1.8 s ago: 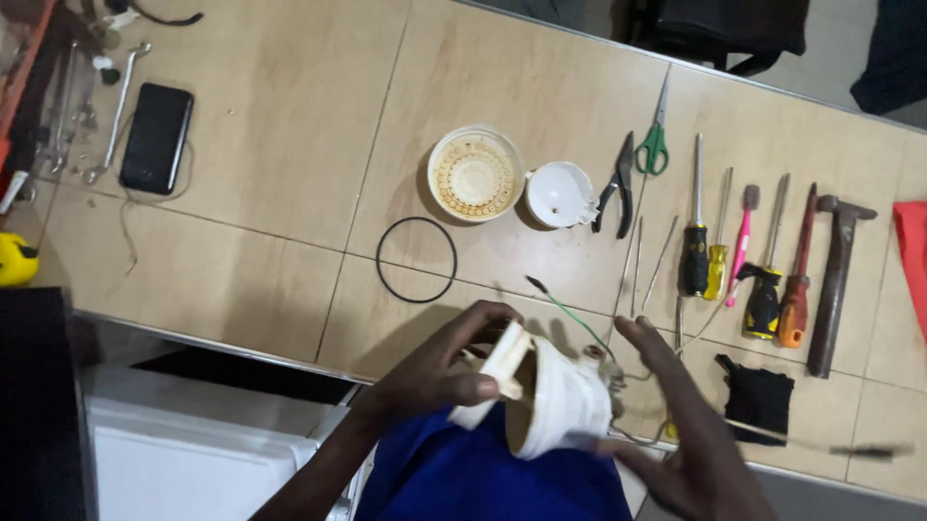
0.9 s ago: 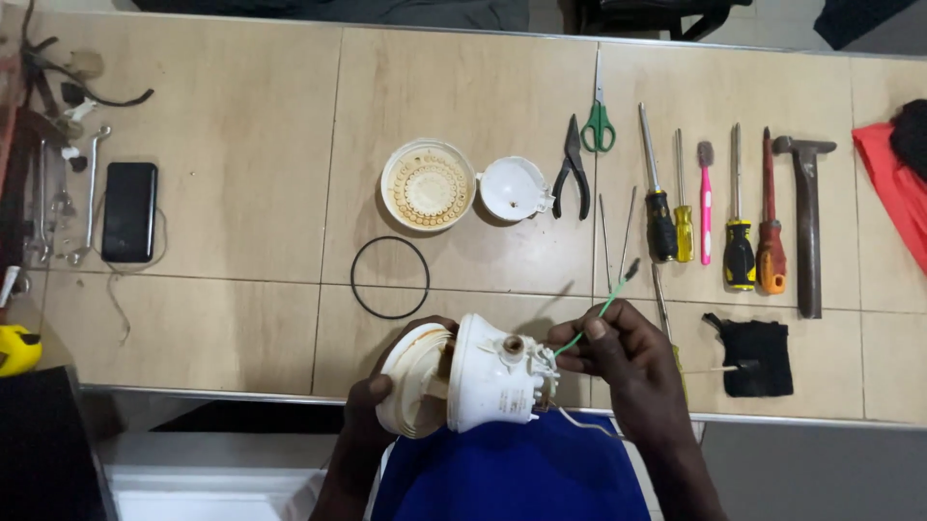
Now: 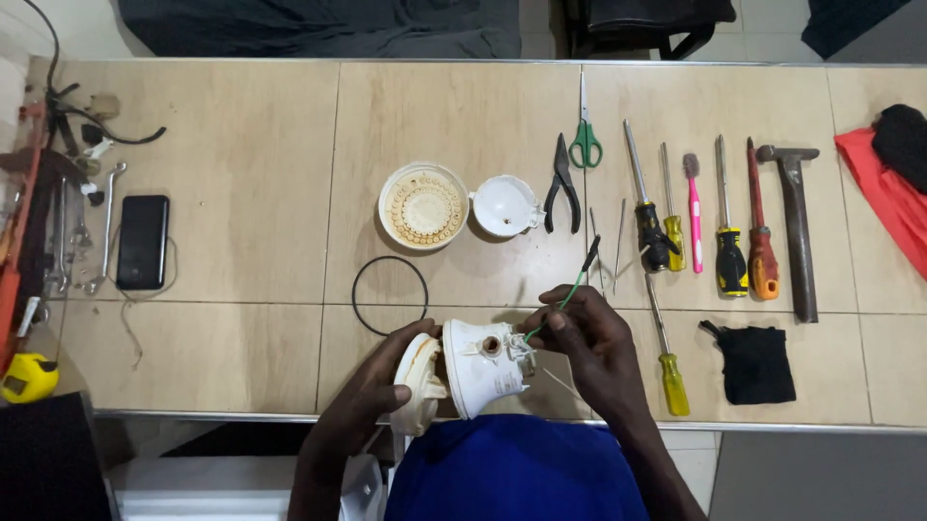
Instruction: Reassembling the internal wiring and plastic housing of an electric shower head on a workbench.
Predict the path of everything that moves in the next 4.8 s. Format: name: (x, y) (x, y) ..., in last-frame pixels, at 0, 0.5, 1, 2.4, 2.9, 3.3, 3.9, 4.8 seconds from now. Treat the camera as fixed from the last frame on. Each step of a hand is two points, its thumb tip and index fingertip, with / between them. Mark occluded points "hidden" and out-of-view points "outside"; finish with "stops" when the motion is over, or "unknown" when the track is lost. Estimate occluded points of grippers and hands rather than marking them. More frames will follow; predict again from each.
white shower head housing with wires: (471, 370) (493, 384) (485, 380) (464, 361) (477, 381) (438, 362) (435, 366) (430, 370)
strip of black electrical tape: (591, 253) (597, 252) (597, 261) (596, 283) (576, 297) (576, 281) (572, 287) (560, 283)
left hand: (411, 393)/(435, 319) (560, 299)/(549, 260) (595, 261)/(600, 269) (584, 268)/(597, 276) (589, 278)/(594, 276) (547, 273)/(552, 269) (567, 294)/(577, 283) (551, 292)/(554, 286)
right hand: (551, 312)/(539, 298) (561, 303)/(551, 297) (559, 317)/(548, 302) (581, 305)/(581, 314) (550, 319)/(560, 328) (546, 306)/(555, 311) (579, 300)/(575, 273) (563, 283)/(565, 294)

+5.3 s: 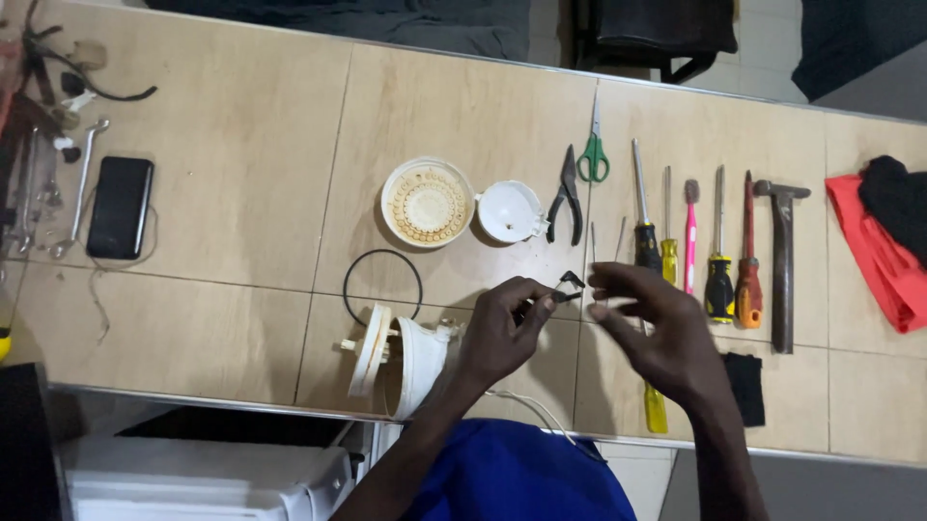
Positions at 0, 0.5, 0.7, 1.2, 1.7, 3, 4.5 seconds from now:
white shower head housing with wires: (413, 362) (411, 359) (411, 364) (424, 370) (448, 399) (428, 378) (425, 389)
strip of black electrical tape: (566, 295) (571, 327) (563, 330) hidden hidden (579, 319) (553, 319)
left hand: (551, 294)/(559, 300) (545, 328)/(549, 337) (533, 329)/(547, 334) (585, 334)/(592, 324) (578, 313)/(572, 290) (557, 323)/(569, 311) (548, 296)/(551, 304)
right hand: (591, 314)/(593, 267) (571, 314)/(574, 319) (560, 307)/(562, 317) (586, 317)/(571, 297) (581, 322)/(566, 315) (623, 320)/(630, 267) (567, 334)/(565, 336)

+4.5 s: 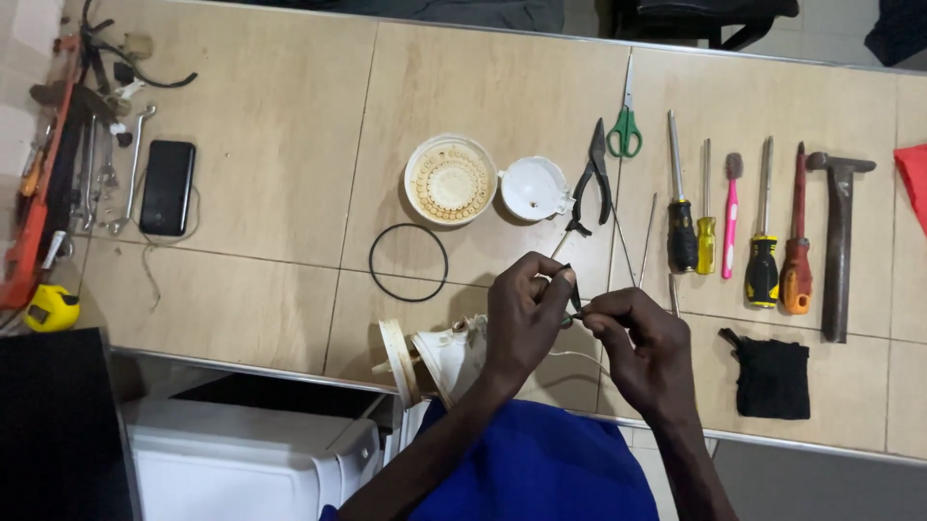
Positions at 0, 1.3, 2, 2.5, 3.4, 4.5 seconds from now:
white shower head housing with wires: (443, 362) (439, 370) (430, 367) (427, 349) (422, 358) (405, 349)
strip of black electrical tape: (575, 297) (591, 303) (591, 308) (590, 310) (599, 302) (568, 293)
left hand: (569, 273)/(573, 282) (581, 310)/(591, 296) (562, 302)/(566, 301) (584, 321)/(582, 313) (586, 315)/(590, 314) (546, 292)/(552, 284)
right hand: (589, 312)/(586, 314) (591, 313)/(599, 313) (572, 295)/(585, 320) (602, 289)/(598, 285) (606, 286)/(612, 290) (611, 291)/(587, 279)

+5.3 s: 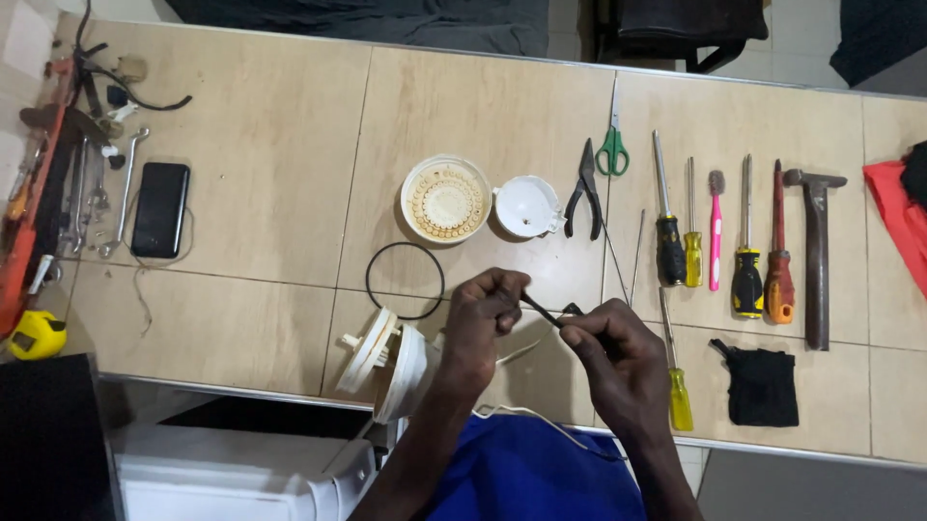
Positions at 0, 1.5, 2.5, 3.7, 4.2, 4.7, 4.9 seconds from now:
white shower head housing with wires: (400, 368) (396, 382) (394, 375) (446, 364) (417, 367) (446, 386) (452, 392)
strip of black electrical tape: (540, 310) (523, 319) (462, 258) (446, 216) (473, 230) (528, 289) (533, 301)
left hand: (521, 293)/(527, 283) (517, 285)/(519, 271) (506, 272)/(510, 279) (479, 257)/(479, 266) (499, 275)/(497, 284) (533, 294)/(535, 300) (536, 310)/(524, 300)
right hand: (567, 331)/(564, 328) (533, 378)/(524, 325) (506, 304)/(512, 290) (488, 294)/(496, 251) (508, 295)/(522, 283) (547, 310)/(546, 276) (537, 317)/(536, 310)

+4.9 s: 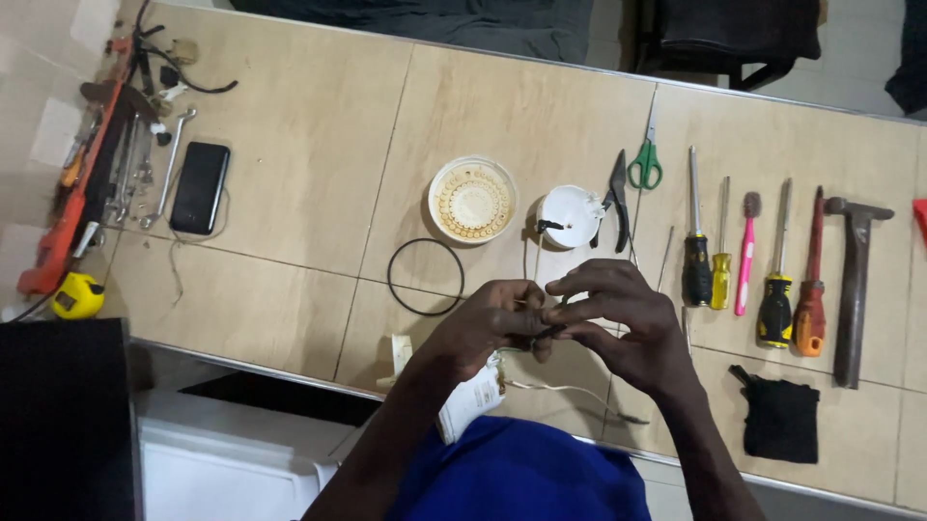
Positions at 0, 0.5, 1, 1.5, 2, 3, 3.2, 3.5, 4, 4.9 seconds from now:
white shower head housing with wires: (463, 394) (450, 395) (418, 374) (406, 366) (406, 363) (391, 363) (390, 366) (389, 369) (389, 366) (403, 363)
strip of black electrical tape: (552, 311) (560, 342) (545, 371) (548, 346) (555, 311) (545, 328) (548, 328) (551, 319) (556, 304) (557, 308)
left hand: (554, 320)/(542, 309) (552, 323)/(554, 309) (525, 310)/(543, 305) (529, 314)/(543, 313) (542, 317)/(521, 296) (534, 322)/(517, 304) (536, 326)/(518, 309) (530, 326)/(514, 317) (538, 335)/(520, 319) (562, 370)/(555, 337)
right hand: (555, 328)/(554, 321) (566, 322)/(563, 309) (552, 322)/(548, 331) (604, 307)/(607, 289) (584, 336)/(586, 275) (565, 361)/(568, 285) (597, 318)/(619, 260) (577, 377)/(587, 290) (547, 340)/(549, 345) (561, 335)/(566, 334)

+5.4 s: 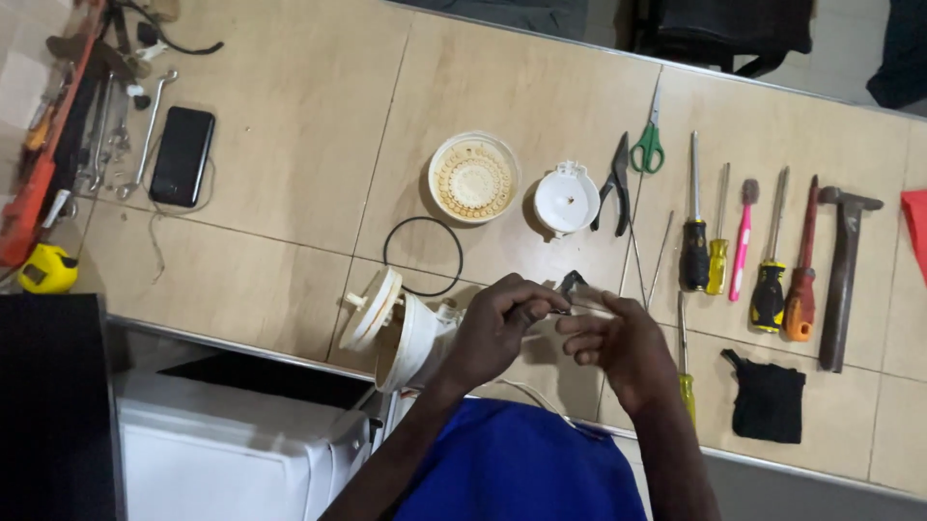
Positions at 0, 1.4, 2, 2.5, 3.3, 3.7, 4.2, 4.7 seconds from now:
white shower head housing with wires: (406, 333) (412, 355) (422, 410) (438, 444) (382, 458) (432, 485) (429, 450) (427, 410)
strip of black electrical tape: (569, 287) (549, 319) (514, 334) (504, 366) (478, 339) (472, 368) (493, 355) (465, 357)
left hand: (548, 299)/(566, 300) (549, 306)/(554, 310) (492, 326)/(508, 318) (472, 362)/(480, 341) (391, 359)/(449, 359) (432, 370)/(408, 387) (449, 402)/(473, 351) (395, 309)/(416, 298)
right hand: (609, 294)/(573, 293) (555, 332)/(555, 341) (527, 348)/(537, 359) (528, 384)/(538, 390) (514, 363)/(529, 356) (516, 404)/(524, 397) (546, 365)/(554, 365) (515, 409)/(539, 421)

